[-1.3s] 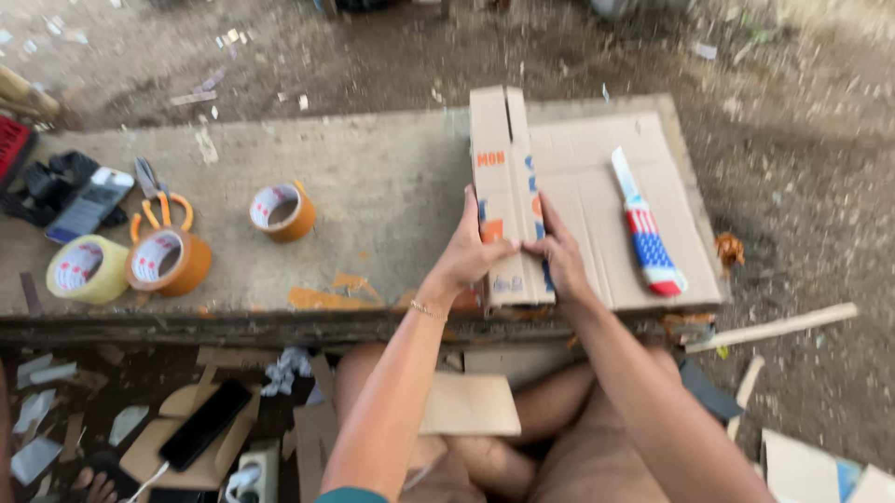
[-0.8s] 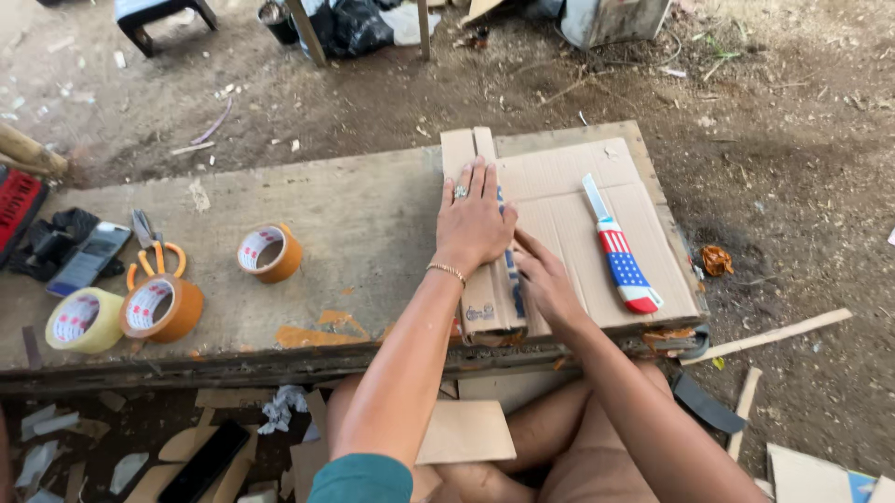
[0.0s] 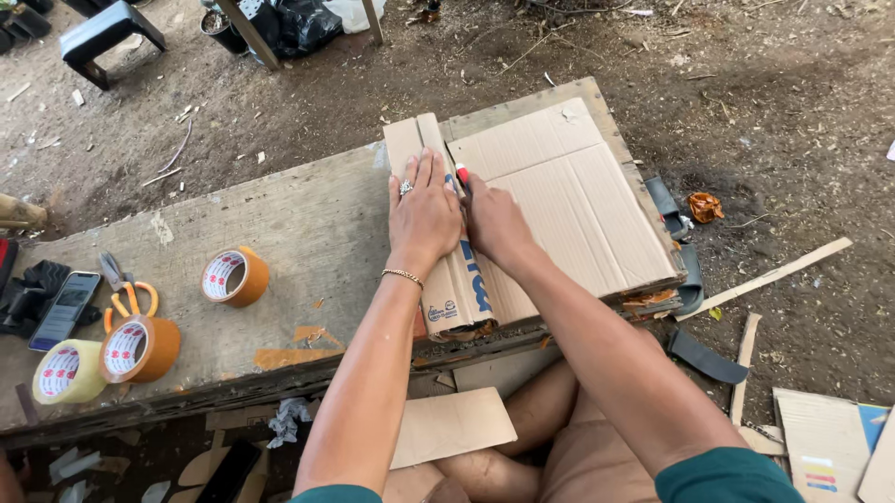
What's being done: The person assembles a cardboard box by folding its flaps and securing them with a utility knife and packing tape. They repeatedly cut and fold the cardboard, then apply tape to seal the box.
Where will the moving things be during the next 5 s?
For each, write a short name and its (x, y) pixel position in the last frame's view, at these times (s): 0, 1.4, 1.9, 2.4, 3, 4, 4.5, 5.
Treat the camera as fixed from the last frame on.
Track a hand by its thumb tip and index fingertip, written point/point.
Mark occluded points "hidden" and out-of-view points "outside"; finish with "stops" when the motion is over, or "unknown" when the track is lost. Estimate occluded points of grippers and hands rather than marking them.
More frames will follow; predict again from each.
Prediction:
American flag pattern utility knife: (467, 189) (474, 167) (478, 180) (510, 274) (487, 200) (487, 194) (506, 255) (529, 349)
right hand: (468, 204)/(468, 176) (480, 170)/(476, 179) (481, 175)/(478, 189) (519, 280)/(502, 263) (497, 221)/(490, 181) (502, 207)/(483, 193) (514, 260)/(496, 241) (543, 370)/(522, 334)

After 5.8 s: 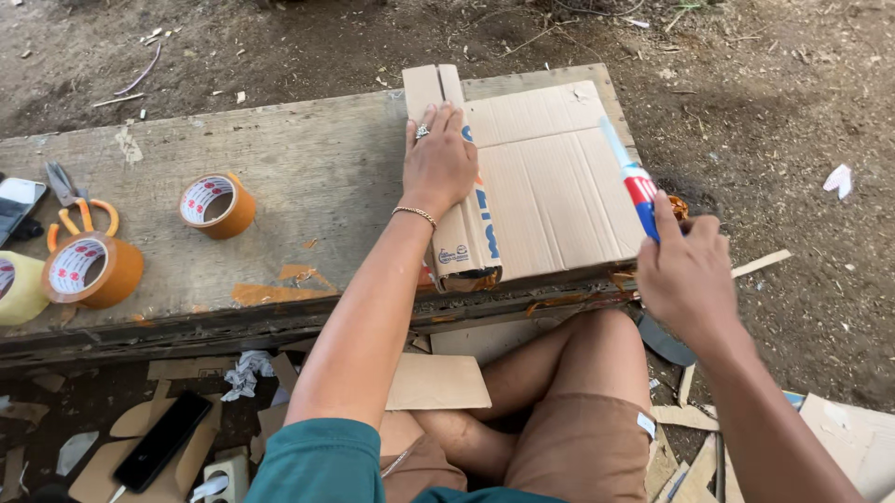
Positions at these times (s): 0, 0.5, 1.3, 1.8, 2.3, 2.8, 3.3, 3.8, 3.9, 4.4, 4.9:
folded printed cardboard box: (453, 177) (450, 175) (427, 180) (413, 180) (429, 172) (448, 172) (463, 168) (469, 171) stops
American flag pattern utility knife: (642, 196) (574, 204) stops
left hand: (462, 141)/(454, 109) (461, 141)/(451, 106) (422, 195)/(393, 164) (375, 181)/(378, 169) (412, 187)/(421, 186) (451, 203)/(434, 171) (471, 200)/(447, 170) (482, 205)/(457, 177) (479, 206)/(453, 177) (461, 102)/(439, 126) (454, 105)/(439, 102)
right hand: (648, 241)/(668, 196) (549, 191)/(566, 166) (449, 164)/(458, 189) (435, 170)/(446, 204) (473, 171)/(457, 197) (504, 166)/(530, 181) (514, 169)/(532, 186) (495, 191)/(494, 167) (494, 193)/(492, 166) (494, 188)/(492, 161) (481, 147)/(487, 129)

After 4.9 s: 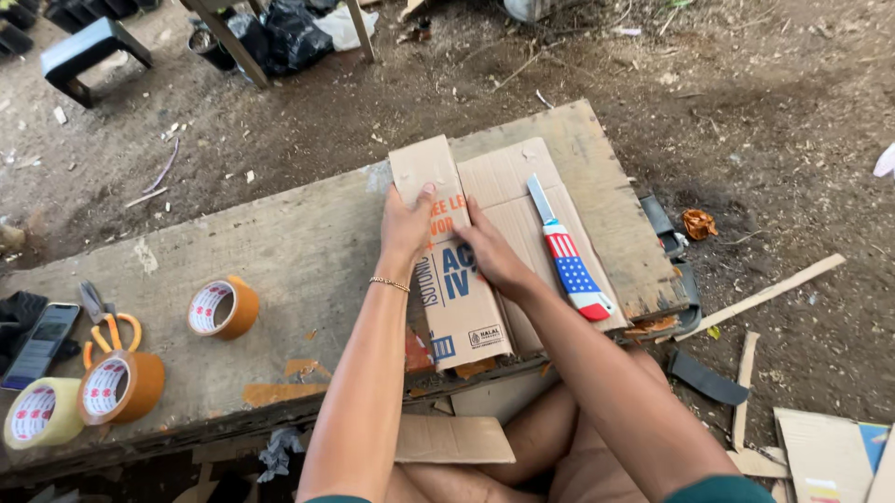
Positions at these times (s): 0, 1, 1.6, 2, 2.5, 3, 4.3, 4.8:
American flag pattern utility knife: (569, 261) (557, 247) (495, 214) (484, 221) (515, 200) (510, 216) (534, 265) (575, 368)
left hand: (427, 188)/(414, 183) (455, 194)/(417, 164) (444, 187)/(421, 160) (447, 186)/(425, 161) (449, 184)/(428, 159) (447, 184)/(428, 159) (442, 188)/(418, 160) (438, 192)/(412, 162)
right hand: (460, 226)/(467, 199) (536, 286)/(575, 238) (496, 217)/(500, 203) (487, 226)/(487, 205) (533, 195)/(522, 199) (514, 215)/(501, 192) (536, 268)/(513, 257) (568, 390)/(549, 362)

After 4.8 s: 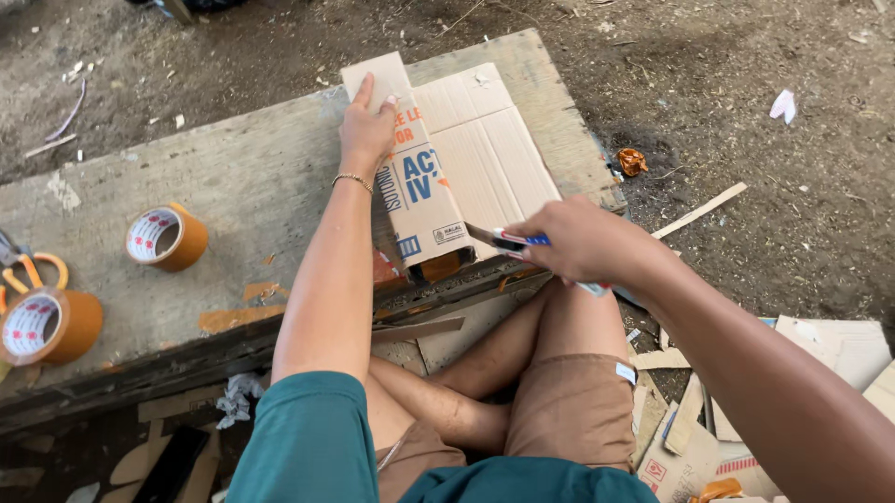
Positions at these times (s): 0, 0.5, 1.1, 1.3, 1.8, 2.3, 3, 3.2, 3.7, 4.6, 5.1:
folded printed cardboard box: (410, 165) (408, 167) (410, 168) (410, 169) (405, 167) (404, 165) (360, 186) (371, 177) (376, 171) (394, 170) (384, 145)
American flag pattern utility knife: (531, 251) (532, 290) (614, 193) (581, 166) (577, 182) stops
left hand: (396, 95)/(368, 66) (393, 100)/(364, 72) (391, 99)/(345, 62) (391, 102)/(325, 86) (387, 106)/(339, 96) (374, 145)/(357, 119) (322, 153)/(302, 128) (360, 141)/(325, 110) (376, 139)/(339, 99) (351, 126)/(335, 88) (386, 164)/(350, 129)
right hand: (527, 258)/(509, 241) (537, 302)/(516, 279) (620, 191)/(608, 166) (563, 191)/(567, 155) (426, 153)/(445, 189) (414, 148)/(439, 178) (382, 161)/(403, 188) (411, 165)/(406, 189) (422, 156)/(436, 165) (413, 196)/(422, 153) (410, 176)/(411, 133)

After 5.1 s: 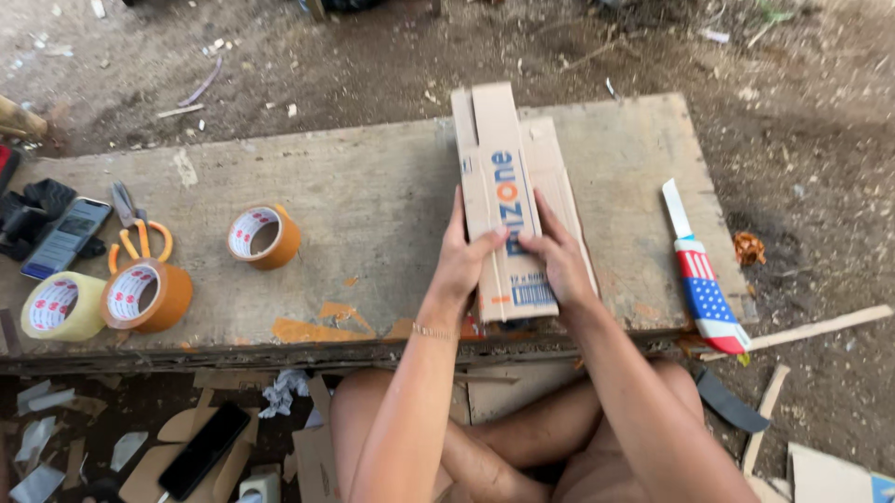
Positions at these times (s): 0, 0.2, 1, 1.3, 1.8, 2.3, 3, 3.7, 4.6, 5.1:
American flag pattern utility knife: (703, 284) (703, 284) (703, 284) (703, 284) (703, 284) (703, 284) (697, 277) (540, 188) (565, 222) (603, 395)
left hand: (505, 229)/(471, 179) (511, 214)/(456, 152) (536, 177)/(520, 120) (476, 162)/(458, 126) (486, 255)/(467, 213) (524, 160)/(493, 113) (531, 163)/(524, 117) (524, 156)/(519, 119) stops
right hand: (524, 244)/(533, 194) (526, 233)/(534, 179) (583, 220)/(535, 192) (539, 230)/(532, 189) (526, 265)/(535, 196) (535, 275)/(544, 206) (701, 308)/(726, 262) (559, 198)/(555, 156) (602, 241)/(582, 239) (656, 453)/(629, 382)

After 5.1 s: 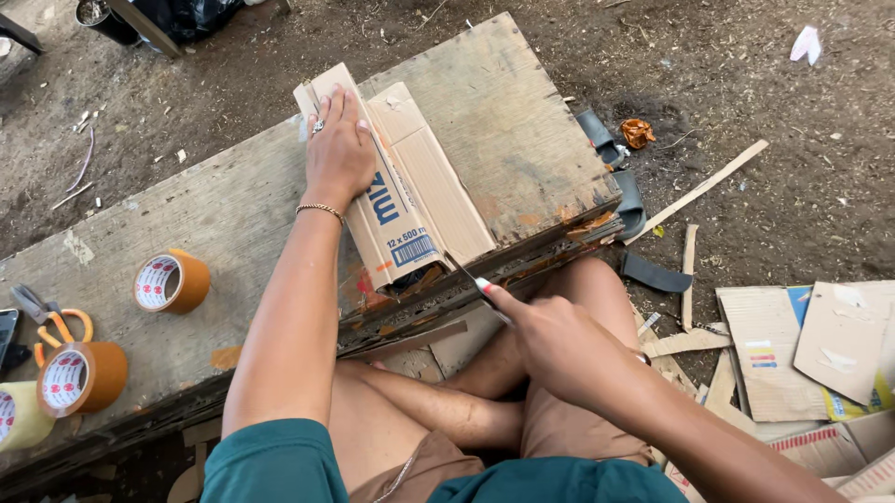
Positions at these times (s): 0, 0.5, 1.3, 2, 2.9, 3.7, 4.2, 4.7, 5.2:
American flag pattern utility knife: (501, 305) (493, 175) (415, 132) (491, 303) (497, 307) (527, 316) (576, 335) (535, 160) (473, 178)
right hand: (526, 332)/(495, 283) (513, 212)/(506, 161) (426, 142)/(405, 121) (511, 334)/(480, 281) (519, 350)/(501, 301) (553, 350)/(531, 309) (599, 365)/(592, 322) (543, 203)/(542, 163) (367, 159)/(384, 149)

